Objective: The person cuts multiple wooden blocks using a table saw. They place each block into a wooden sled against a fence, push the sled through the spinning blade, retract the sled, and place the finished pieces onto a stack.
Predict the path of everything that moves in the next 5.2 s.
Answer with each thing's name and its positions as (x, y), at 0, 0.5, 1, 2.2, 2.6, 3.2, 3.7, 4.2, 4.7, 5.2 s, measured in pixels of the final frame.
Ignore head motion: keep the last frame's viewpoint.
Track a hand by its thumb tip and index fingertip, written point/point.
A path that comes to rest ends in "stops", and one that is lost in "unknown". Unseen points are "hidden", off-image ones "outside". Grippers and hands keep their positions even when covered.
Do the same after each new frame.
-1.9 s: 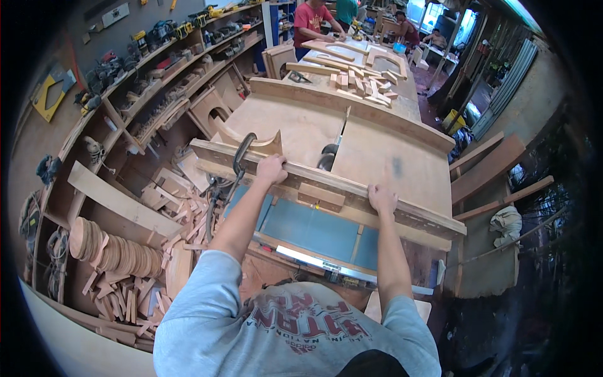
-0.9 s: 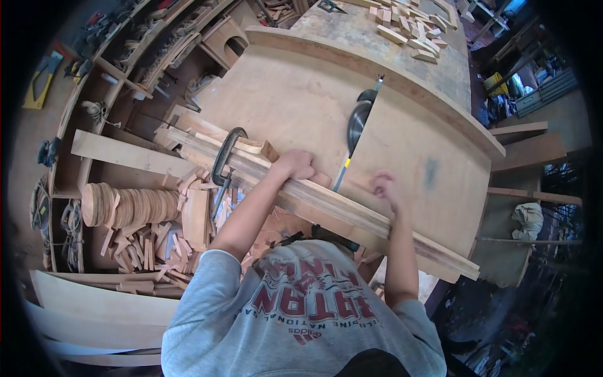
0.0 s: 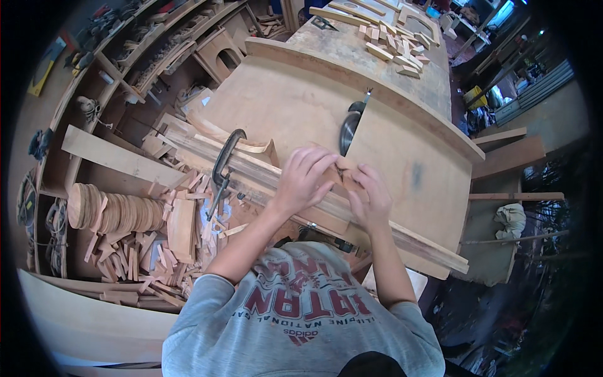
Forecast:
wooden crosscut sled: (339, 151) (339, 151) (339, 151) (356, 160) (349, 146) stops
short reddish wooden block: (352, 180) (366, 194) (407, 81) hidden hidden hidden hidden hidden hidden hidden
pale yellow wooden block: hidden hidden hidden hidden (368, 338) (365, 336) (369, 339) (434, 308) (386, 282) (322, 242)
left hand: (330, 181)/(334, 156) (323, 180)/(318, 150) (307, 162)/(309, 154) (309, 164)/(303, 163) (303, 157)/(292, 155) (279, 152)/(263, 139) (295, 167)/(280, 152) (401, 305)/(410, 284) (335, 290)/(340, 272) (296, 274)/(298, 245)
right hand: (347, 185)/(355, 169) (359, 192)/(369, 181) (423, 104)/(415, 103) (343, 316)/(343, 314) (342, 317)/(340, 316) (354, 333)/(352, 339) (361, 335)/(357, 336) (425, 313)/(425, 302) (360, 295)/(370, 264) (329, 267)/(342, 249)

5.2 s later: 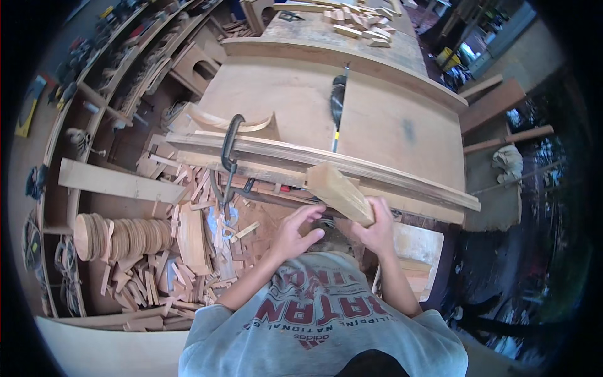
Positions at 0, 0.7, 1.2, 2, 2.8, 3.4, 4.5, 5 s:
pale yellow wooden block: (340, 195) (367, 153) (364, 142) (362, 139) (356, 161) (361, 160) (363, 139) (359, 162)
left hand: (323, 233)/(319, 204) (315, 165)/(304, 143) (294, 159)/(290, 150) (306, 152)/(307, 150) (310, 170)/(310, 169) (322, 137)/(321, 134) (336, 126)/(334, 131) (313, 140)/(314, 140)
right hand: (352, 220)/(361, 199) (385, 164)/(382, 143) (374, 152)/(367, 135) (372, 138)/(367, 139) (365, 153)/(363, 160) (368, 153)/(365, 160) (389, 145)/(386, 136) (379, 160)/(373, 157)

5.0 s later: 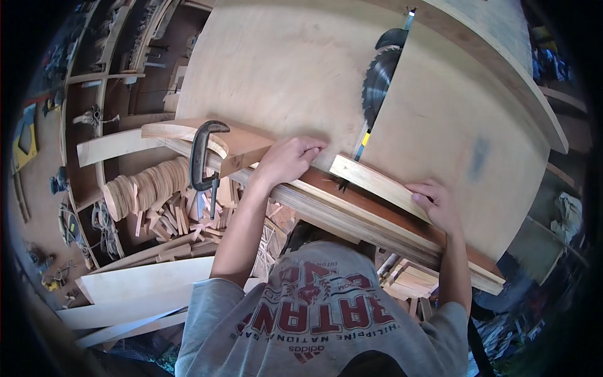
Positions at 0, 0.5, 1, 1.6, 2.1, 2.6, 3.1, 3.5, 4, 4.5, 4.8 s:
wooden crosscut sled: (358, 113) (358, 113) (358, 113) (358, 113) (358, 113) (358, 113) (358, 113) (342, 111) (356, 65) (368, 35) (405, 36)
pale yellow wooden block: (384, 188) (369, 191) (369, 190) (365, 189) (371, 186) (377, 188) (381, 185) (377, 184) (400, 132) (409, 89) (424, 84)
left hand: (320, 150)/(325, 143) (325, 163)/(331, 158) (324, 164)/(332, 158) (321, 160)/(328, 151) (294, 180)/(307, 178) (296, 148)/(313, 145) (275, 195)/(275, 186) (239, 176)/(212, 146) (263, 92)/(234, 70) (270, 43)/(241, 23) (274, 175)/(275, 170)
right hand: (413, 194)/(408, 185) (405, 201)/(400, 189) (405, 201)/(400, 189) (400, 203)/(401, 184) (392, 239)/(396, 196) (395, 237)/(396, 196) (399, 238)/(401, 196) (396, 237)/(397, 195) (425, 191)/(422, 146) (442, 146)/(434, 113) (448, 137)/(444, 107)

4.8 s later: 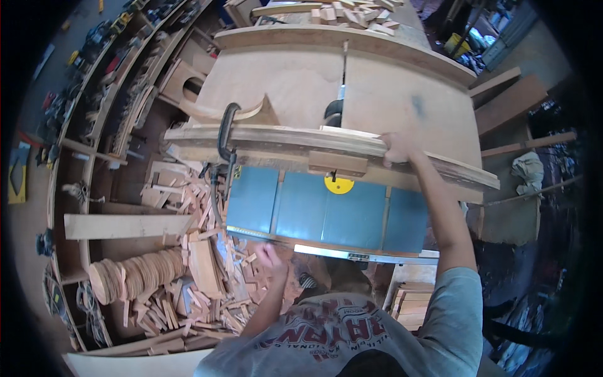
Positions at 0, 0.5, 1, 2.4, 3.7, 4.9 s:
wooden crosscut sled: (337, 102) (333, 104) (312, 173) stops
pale yellow wooden block: (359, 133) (359, 134) (348, 226) (373, 216) (310, 223) (313, 222)
left hand: (263, 239)/(263, 236) (274, 257)/(281, 257) (293, 272)/(289, 267) (285, 234)/(280, 240) (289, 296)/(284, 293) (277, 231)/(286, 228)
right hand: (388, 162)/(378, 144) (372, 154)/(372, 138) (369, 241)/(374, 220) (413, 234)/(401, 215) (357, 224)/(340, 216) (367, 260)/(357, 228)

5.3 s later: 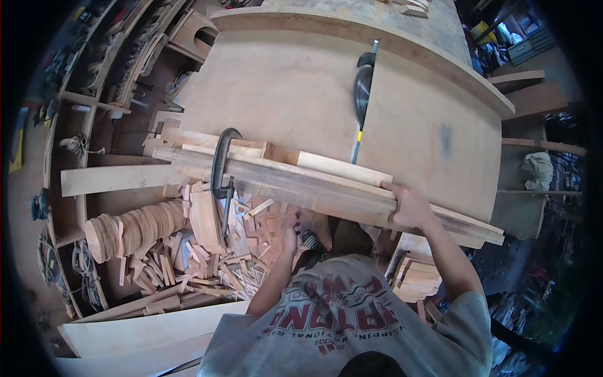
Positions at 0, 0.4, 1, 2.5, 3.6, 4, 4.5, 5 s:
wooden crosscut sled: (347, 113) (347, 113) (347, 113) (354, 51) (338, 119) stops
pale yellow wooden block: (341, 168) (333, 170) (335, 168) (350, 82) (349, 176) (369, 174) (333, 170) (306, 166)
short pale mitred block: hidden hidden hidden hidden (302, 167) (310, 165) (264, 107) (268, 111)
left hand: (290, 212)/(293, 208) (280, 179)/(290, 176) (260, 193)/(239, 177) (295, 52)/(277, 38) (313, 157)/(309, 145) (307, 166)/(308, 153) (256, 110)/(263, 98) (262, 111)/(275, 101)
right hand: (393, 217)/(383, 182) (389, 215)/(379, 183) (393, 215)/(381, 182) (408, 122)/(394, 104) (379, 179)/(382, 170) (395, 183)/(391, 167) (364, 176)/(353, 164) (334, 165)/(325, 158)

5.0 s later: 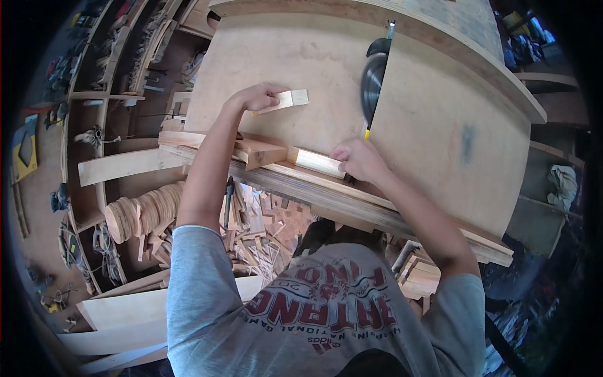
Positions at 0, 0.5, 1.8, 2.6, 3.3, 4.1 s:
pale yellow wooden block: (317, 163) (313, 164) (400, 84) (261, 191) (257, 195) (265, 176)
short pale mitred block: (283, 100) (277, 101) (262, 71) (218, 208) (223, 209) (257, 199)
left hand: (276, 101)/(291, 90) (271, 99)/(281, 90) (262, 76)/(260, 67) (227, 230)/(223, 181) (222, 216)/(229, 182) (244, 188)/(263, 174)
right hand: (345, 165)/(337, 155) (340, 165)/(338, 157) (435, 120)/(429, 94) (287, 246)/(275, 175) (282, 241)/(267, 177) (287, 218)/(272, 167)

